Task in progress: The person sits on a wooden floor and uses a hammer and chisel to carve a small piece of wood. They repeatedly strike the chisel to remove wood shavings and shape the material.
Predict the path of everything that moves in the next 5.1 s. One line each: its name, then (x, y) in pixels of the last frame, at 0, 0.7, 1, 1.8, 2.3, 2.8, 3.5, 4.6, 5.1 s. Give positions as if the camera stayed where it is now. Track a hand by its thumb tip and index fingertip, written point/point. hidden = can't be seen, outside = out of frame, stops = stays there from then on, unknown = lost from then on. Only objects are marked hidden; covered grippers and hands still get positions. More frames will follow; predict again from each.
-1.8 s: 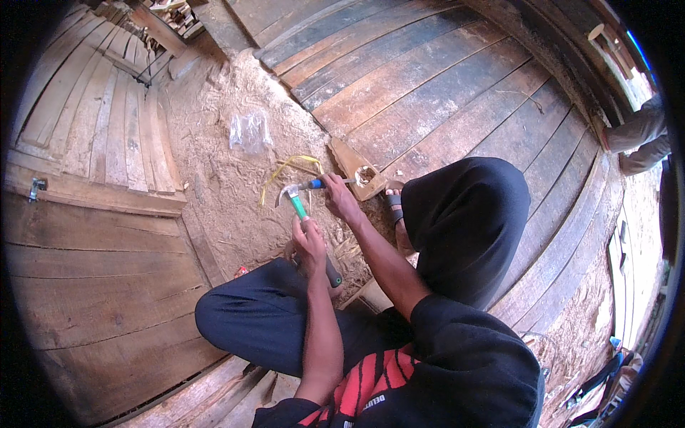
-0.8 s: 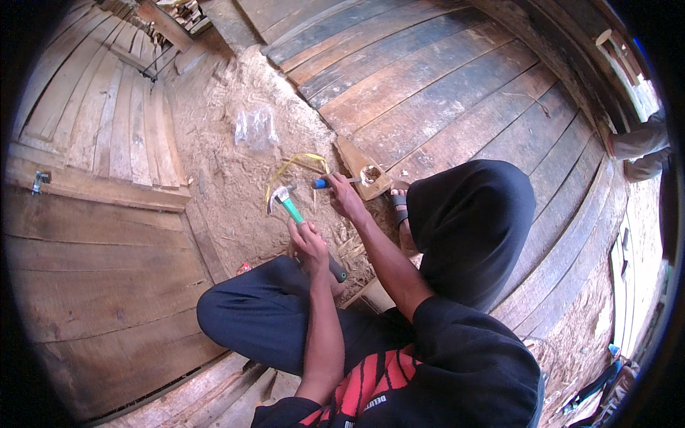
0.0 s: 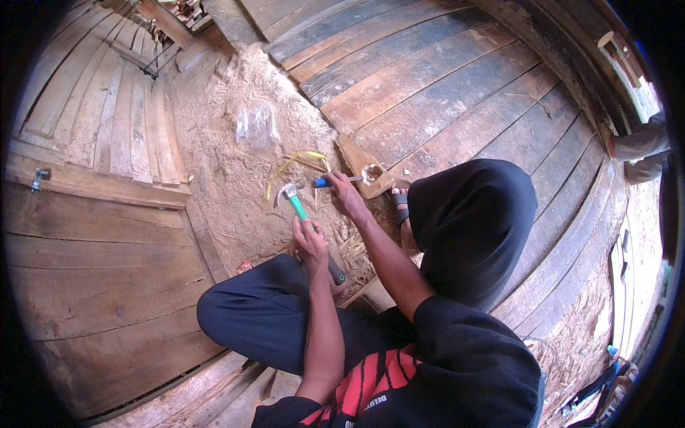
claw hammer with green and black handle: (311, 232) (315, 235) (311, 233) (312, 233) (312, 232) (312, 234) (308, 238) (321, 242) (325, 241)
left hand: (306, 219)/(310, 222) (309, 220)/(293, 208) (306, 219)/(290, 205) (307, 216)/(293, 206) (308, 215)/(297, 207) (309, 214)/(299, 206) (301, 220)/(295, 213) (318, 228)/(314, 230) (319, 223)/(319, 225)
right hand: (333, 192)/(324, 175) (332, 189)/(324, 175) (329, 188)/(320, 176) (328, 192)/(327, 181) (326, 190)/(325, 181) (326, 191)/(324, 181) (319, 195)/(317, 186) (328, 198)/(321, 185) (333, 197)/(327, 187)

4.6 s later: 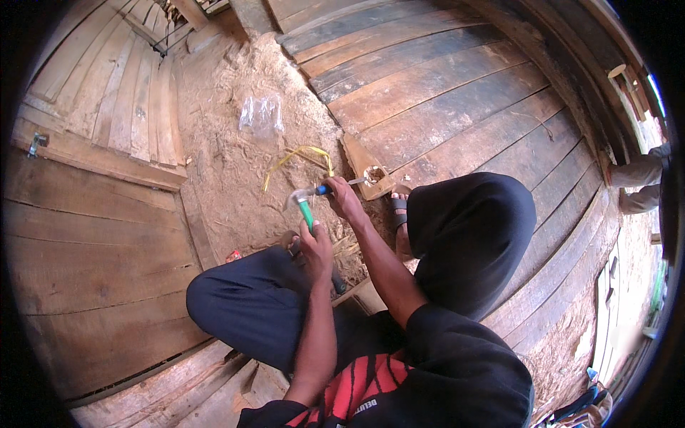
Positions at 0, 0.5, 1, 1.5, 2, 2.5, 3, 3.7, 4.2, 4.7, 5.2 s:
claw hammer with green and black handle: (317, 239) (320, 237) (318, 235) (316, 236) (322, 236) (323, 237) (325, 237) (322, 236) (327, 231) (327, 229) (322, 230)
left hand: (315, 224)/(310, 226) (317, 219)/(315, 221) (314, 216)/(316, 217) (312, 216)/(315, 219) (319, 221)/(321, 223) (319, 220)/(321, 221) (323, 222)/(324, 224) (320, 220)/(320, 223) (324, 212)/(325, 215) (325, 212)/(328, 217) (315, 211)/(320, 212)

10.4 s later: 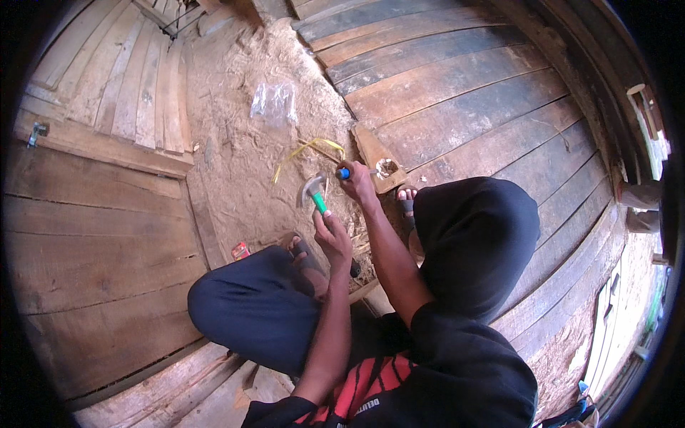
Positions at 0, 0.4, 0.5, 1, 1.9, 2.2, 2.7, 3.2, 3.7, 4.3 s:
claw hammer with green and black handle: (331, 225) (334, 226) (330, 225) (332, 226) (330, 227) (334, 241) (335, 236) (331, 233) (334, 229) (309, 201)
left hand: (331, 212)/(328, 209) (329, 213)/(327, 209) (331, 211)/(327, 208) (330, 212)/(327, 209) (332, 211)/(336, 211) (321, 218)/(326, 214) (322, 213)/(330, 213) (318, 209)/(325, 213) (325, 207)/(332, 206) (308, 184)/(310, 183)
right hand: (343, 177)/(343, 170) (343, 177)/(342, 170) (342, 177)/(342, 171) (341, 179)/(340, 173) (344, 180)/(344, 177) (338, 192)/(338, 191) (350, 172)/(353, 169) (333, 159)/(340, 158) (337, 160)/(346, 161) (333, 164)/(336, 162)

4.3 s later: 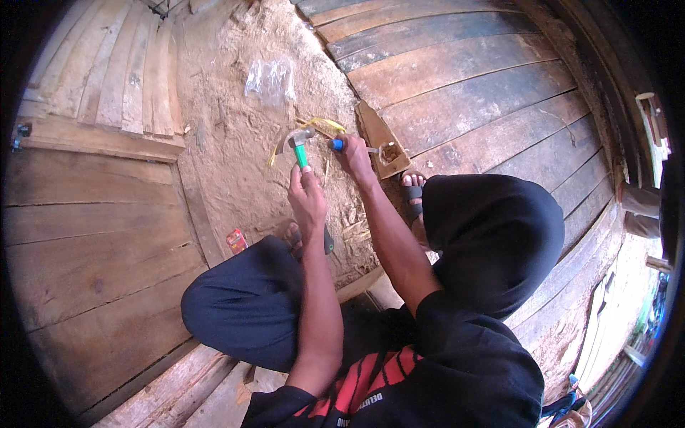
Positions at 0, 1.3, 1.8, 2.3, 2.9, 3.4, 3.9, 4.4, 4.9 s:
claw hammer with green and black handle: (310, 188) (312, 186) (312, 185) (305, 177) (313, 186) (322, 206) (347, 205) (353, 204) (288, 59)
blue-handled chisel: (355, 148) (355, 146) (355, 146) (353, 145) (353, 147) (379, 146) (419, 157) (414, 155) outside
left hand: (309, 169)/(311, 168) (304, 165)/(307, 165) (303, 165)/(308, 166) (300, 156)/(305, 162) (306, 162)/(312, 165) (315, 177)/(319, 183) (343, 175)/(345, 183) (347, 174)/(351, 184) (271, 32)/(279, 43)
right hand: (335, 147)/(339, 144) (335, 147)/(337, 142) (337, 143)/(338, 144) (337, 142)/(339, 143) (334, 143)/(338, 144) (356, 140)/(364, 143) (415, 142)/(412, 148) (412, 135)/(412, 146) outside

